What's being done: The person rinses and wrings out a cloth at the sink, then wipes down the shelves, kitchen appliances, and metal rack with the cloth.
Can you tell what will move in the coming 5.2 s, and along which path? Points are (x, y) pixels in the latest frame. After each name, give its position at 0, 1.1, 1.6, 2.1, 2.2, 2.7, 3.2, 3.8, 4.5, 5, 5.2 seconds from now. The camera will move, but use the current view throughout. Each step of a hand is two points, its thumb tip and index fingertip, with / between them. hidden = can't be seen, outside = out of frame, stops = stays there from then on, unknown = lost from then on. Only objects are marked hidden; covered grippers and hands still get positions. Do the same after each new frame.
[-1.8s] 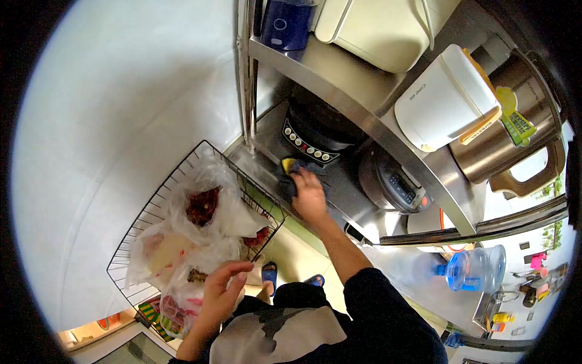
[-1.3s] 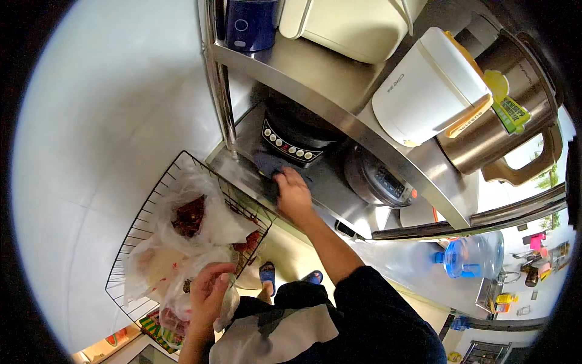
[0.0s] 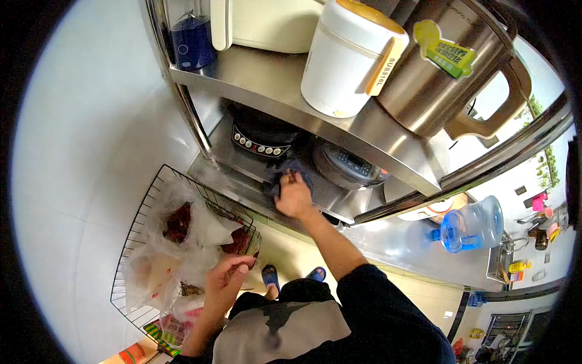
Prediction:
gray and yellow cloth: (286, 176) (307, 242) (371, 234) (450, 211) (439, 218) (422, 234) (431, 228) (433, 144) (467, 20) (412, 98) (419, 114)
white mug with yellow lid and strap: (351, 57) (351, 57) (351, 57) (351, 57) (351, 57) (354, 50) (283, 35) (278, 34) stops
left hand: (246, 268)/(249, 260) (297, 248)/(292, 233) (351, 273)/(350, 232) (374, 145)/(367, 103) (386, 127)/(370, 83) (381, 101)/(299, 28) (306, 72)/(228, 7) (448, 205)/(392, 87) (493, 52)/(476, 7) (408, 123)/(422, 100) (413, 141)/(431, 118)
right hand: (277, 198)/(286, 178) (322, 262)/(335, 221) (365, 255)/(390, 210) (440, 230)/(478, 200) (433, 238)/(467, 209) (416, 252)/(447, 226) (423, 247)/(453, 219) (430, 188)/(473, 127) (490, 98)/(490, 100) (484, 97)/(489, 98) (483, 98)/(486, 94)

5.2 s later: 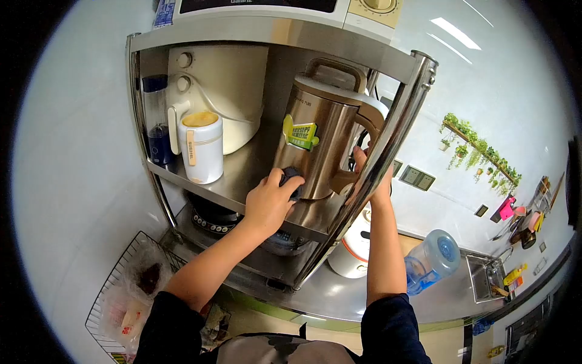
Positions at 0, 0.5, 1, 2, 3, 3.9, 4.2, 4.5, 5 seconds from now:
gray and yellow cloth: (290, 182) (328, 149) (322, 138) (311, 160) (272, 132) (284, 172) (310, 200) (314, 220) (381, 249)
left hand: (292, 202)/(298, 183) (322, 170)/(324, 127) (338, 172)/(350, 153) (321, 188)/(334, 181) (265, 110)/(268, 110) (284, 148)/(272, 141) (312, 191)/(308, 174) (311, 225)/(300, 197) (329, 231)/(336, 231)
right hand: (356, 150)/(365, 145) (360, 144)/(365, 153) (361, 158)/(365, 154) (359, 161)/(363, 156) (361, 158)/(364, 155) (357, 158)/(360, 155) (364, 161)/(366, 147) (391, 236)/(393, 217) (385, 251)/(399, 235)

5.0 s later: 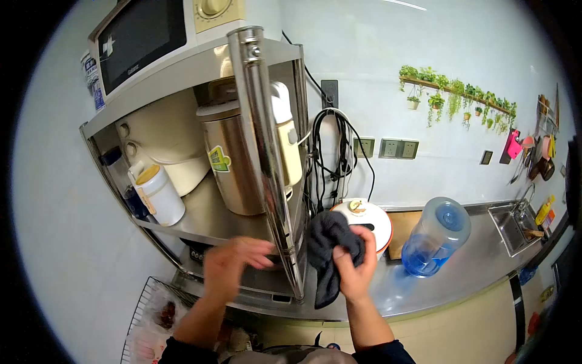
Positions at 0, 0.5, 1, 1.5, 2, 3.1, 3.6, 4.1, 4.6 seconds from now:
gray and yellow cloth: (329, 250) (319, 192) (313, 180) (305, 172) (298, 163) (319, 189) (313, 205) (316, 219) (323, 210)
left hand: (242, 247)/(263, 244) (279, 157)/(273, 143) (285, 147)/(286, 149) (267, 122)/(292, 124) (273, 121)/(293, 120) (273, 128)/(291, 125) (283, 169)/(282, 163) (299, 167)/(296, 154) (300, 170)/(293, 154)
right hand: (335, 252)/(350, 229) (336, 166)/(331, 161) (306, 151)/(311, 143) (295, 147)/(306, 141) (290, 139)/(305, 136) (311, 157)/(323, 158) (299, 171)/(306, 179) (309, 186)/(300, 182) (340, 185)/(319, 174)

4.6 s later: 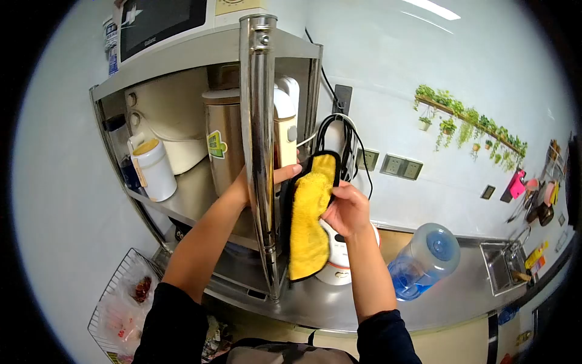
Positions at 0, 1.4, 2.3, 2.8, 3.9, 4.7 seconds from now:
gray and yellow cloth: (310, 215) (290, 190) (290, 195) (288, 189) (306, 209) (310, 191)
bronze steel soy milk maker: (232, 144) (229, 134) (230, 129) (229, 128) (235, 137) (235, 139)
left hand: (296, 170)/(292, 152) (279, 124)/(296, 121) (282, 125)/(300, 124) (275, 120)/(299, 122) (296, 180)/(289, 136) (294, 179)/(292, 142)
right hand: (333, 192)/(313, 178) (296, 139)/(301, 128) (297, 143)/(305, 135) (293, 144)/(304, 136) (309, 155)/(314, 153) (316, 142)/(316, 146)

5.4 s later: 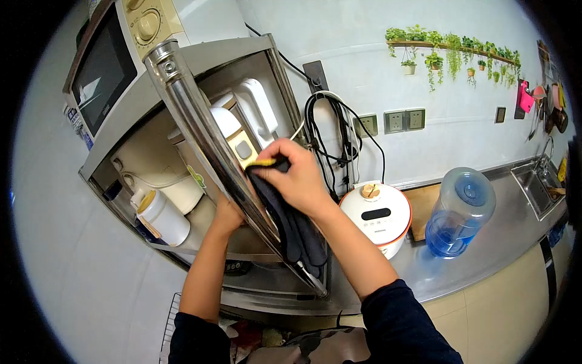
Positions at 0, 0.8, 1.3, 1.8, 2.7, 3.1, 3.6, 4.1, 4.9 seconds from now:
gray and yellow cloth: (289, 217) (311, 230) (322, 218) (318, 232) (179, 229) (202, 231) (188, 224) (166, 217) (168, 210)
bronze steel soy milk maker: (209, 168) (224, 161) (225, 162) (198, 180) (164, 190) (164, 185) (163, 186) (165, 189) (180, 183)
left hand: (250, 187)/(249, 182) (254, 184)/(253, 186) (224, 189)/(225, 175) (148, 215)/(164, 206) (149, 213)/(135, 197) (159, 212)/(138, 197) (159, 213)/(138, 196) (154, 215)/(142, 195) (169, 215)/(153, 195)
right hand: (257, 170)/(265, 160) (292, 183)/(300, 188) (315, 174)/(309, 181) (345, 193)/(331, 186) (170, 207)/(156, 190) (180, 218)/(181, 211) (176, 210)/(166, 197) (169, 189)/(145, 173) (166, 192)/(151, 173)

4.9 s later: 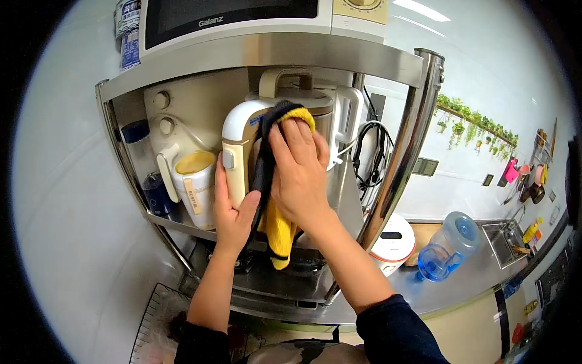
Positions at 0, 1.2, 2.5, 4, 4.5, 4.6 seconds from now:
gray and yellow cloth: (278, 184) (294, 185) (266, 132) (265, 149) (310, 147) (254, 143)
bronze steel soy milk maker: (286, 157) (286, 153) (265, 163) (257, 158) (275, 159) (261, 162)
left hand: (254, 190)/(225, 157) (259, 191)/(229, 155) (261, 209)/(228, 172) stops
right hand: (279, 161)/(275, 130) (282, 172)/(282, 138) (254, 81)/(239, 57) (296, 84)/(269, 65) (315, 83)/(300, 63) (244, 83)/(239, 71)

